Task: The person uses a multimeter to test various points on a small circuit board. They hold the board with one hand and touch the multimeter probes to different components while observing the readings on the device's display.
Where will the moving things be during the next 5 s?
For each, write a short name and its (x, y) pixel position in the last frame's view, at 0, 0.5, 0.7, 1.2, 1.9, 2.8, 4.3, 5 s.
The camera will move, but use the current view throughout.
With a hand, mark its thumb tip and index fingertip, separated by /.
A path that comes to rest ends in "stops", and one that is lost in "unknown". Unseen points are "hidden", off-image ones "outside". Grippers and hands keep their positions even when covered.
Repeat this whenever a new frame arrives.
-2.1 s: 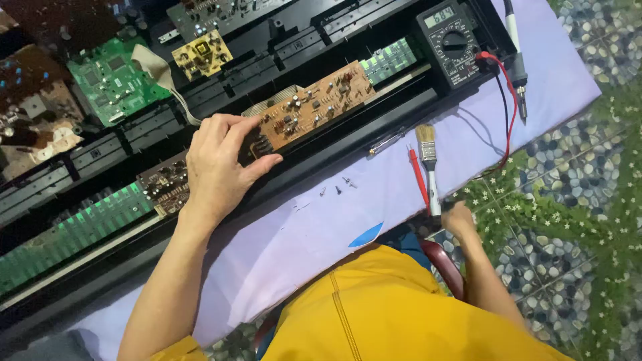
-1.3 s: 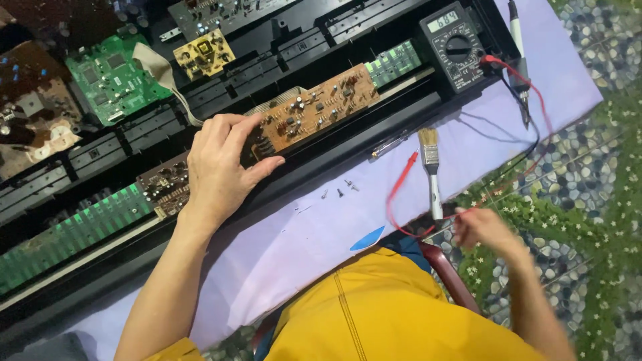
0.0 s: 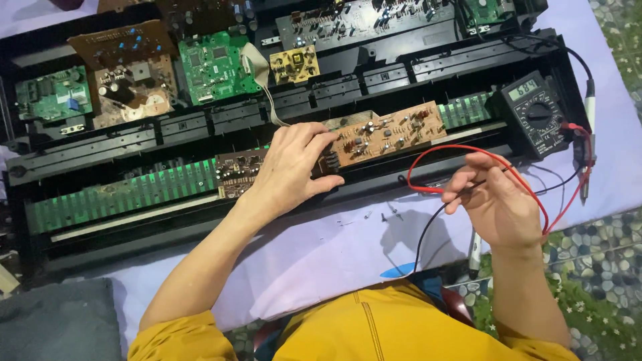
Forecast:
red multimeter probe with lead: (427, 189) (394, 177) (382, 180) (388, 197) (387, 209) (497, 76) (427, 202) (435, 146)
black multimeter probe with lead: (422, 238) (416, 236) (415, 244) (423, 239) hidden (343, 253) (352, 224) (305, 154)
left hand: (341, 183)/(335, 134) (410, 257)/(410, 207) (421, 272)/(409, 273) (404, 246)/(420, 239) (379, 257)/(397, 242) (325, 253)/(348, 247) (377, 197)/(370, 194) (323, 169)/(309, 159)
right hand: (495, 171)/(469, 160) (496, 144)/(470, 131) (489, 144)/(464, 130) (419, 177)/(412, 169) (411, 149)/(404, 136) (512, 109)/(493, 105) (379, 209)/(362, 202) (407, 133)/(407, 130)

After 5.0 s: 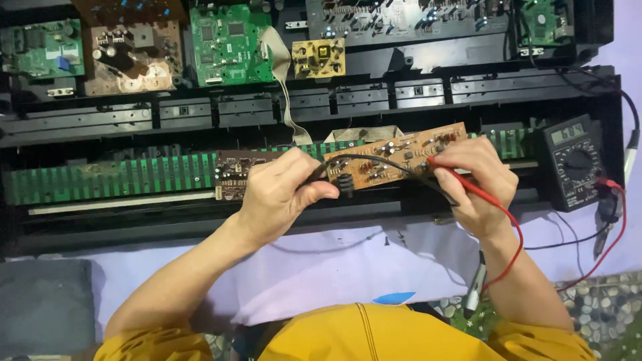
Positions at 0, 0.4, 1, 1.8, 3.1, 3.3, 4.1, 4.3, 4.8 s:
red multimeter probe with lead: (460, 180) (444, 188) (439, 189) (436, 184) (426, 179) stops
black multimeter probe with lead: (318, 171) (332, 196) (310, 182) (321, 168) stops
left hand: (336, 193)/(321, 177) (350, 196)/(346, 191) (334, 180)/(332, 178) (338, 168)/(337, 164) stops
right hand: (435, 166)/(435, 162) (413, 172)/(416, 165) (408, 161)/(410, 160) (415, 164)/(419, 162) (399, 170)/(400, 160) stops

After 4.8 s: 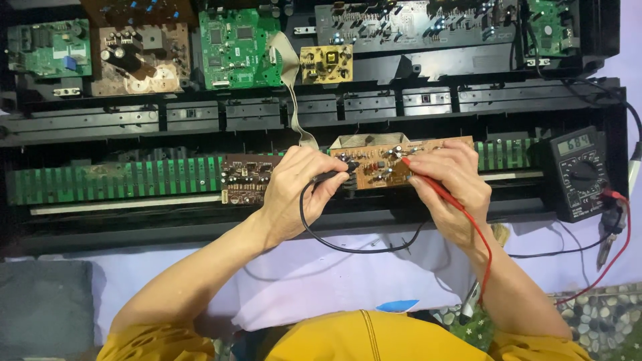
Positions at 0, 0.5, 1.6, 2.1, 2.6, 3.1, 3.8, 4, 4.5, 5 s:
red multimeter probe with lead: (433, 186) (435, 184) (442, 180) (443, 180) (438, 180) (441, 181) (436, 179) (438, 180) (458, 179) (460, 180)
right hand: (410, 177)/(408, 167) (411, 172)/(412, 164) (420, 170)/(423, 167) (425, 171)/(425, 169) (419, 173)/(418, 167) (424, 174)/(422, 169) (418, 175)/(417, 168) (420, 173)/(419, 168) (442, 169)/(440, 166) (445, 165)/(442, 165)

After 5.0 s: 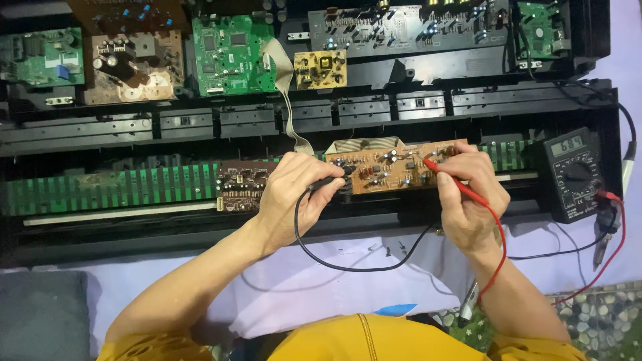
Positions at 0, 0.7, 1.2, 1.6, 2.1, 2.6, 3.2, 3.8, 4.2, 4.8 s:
red multimeter probe with lead: (455, 183) (452, 184) (447, 185) (441, 184) (439, 184) (442, 185) (467, 179) (480, 178) (481, 177) (490, 175)
right hand: (440, 169)/(437, 169) (437, 172)/(433, 171) (430, 175)/(427, 174) (423, 174)/(421, 173) (420, 174)/(419, 169) (425, 176)/(422, 173) (453, 167)/(447, 169) (470, 162)/(459, 171) (472, 161)/(460, 172) (480, 158)/(467, 168)

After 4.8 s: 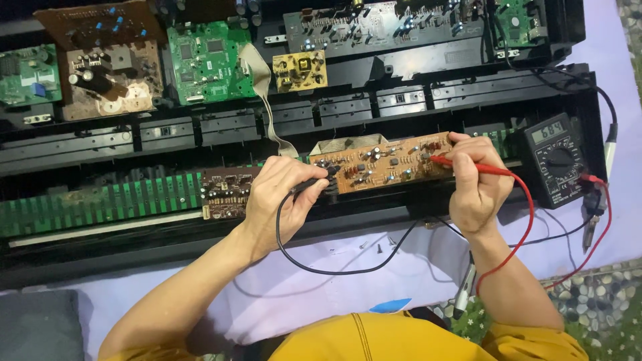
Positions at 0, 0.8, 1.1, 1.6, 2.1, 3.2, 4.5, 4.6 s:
red multimeter probe with lead: (472, 166) (480, 175) (469, 173) (465, 173) (435, 182) (419, 184) (403, 196) (404, 196)
right hand: (462, 151)/(450, 161) (475, 157)/(457, 168) (459, 158)/(446, 172) (452, 156)/(441, 171) (413, 172)/(417, 175) (399, 178)/(398, 177) (383, 192)/(381, 188) (383, 193)/(381, 189)

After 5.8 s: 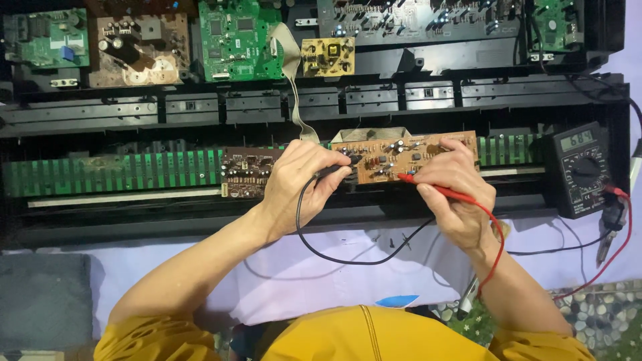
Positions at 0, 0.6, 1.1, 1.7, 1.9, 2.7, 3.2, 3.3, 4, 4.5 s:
red multimeter probe with lead: (438, 190) (440, 187) (444, 189) (441, 189) (440, 189) (443, 186) (431, 162) (424, 164) (412, 169) (410, 168)
right hand: (418, 183)/(415, 183) (422, 181)/(419, 181) (426, 179)/(424, 182) (421, 182)/(419, 184) (420, 181)/(418, 183) (425, 180)/(421, 182) (414, 154)/(413, 154) (405, 156)/(405, 156) (398, 165)/(394, 161) (397, 165)/(392, 161)

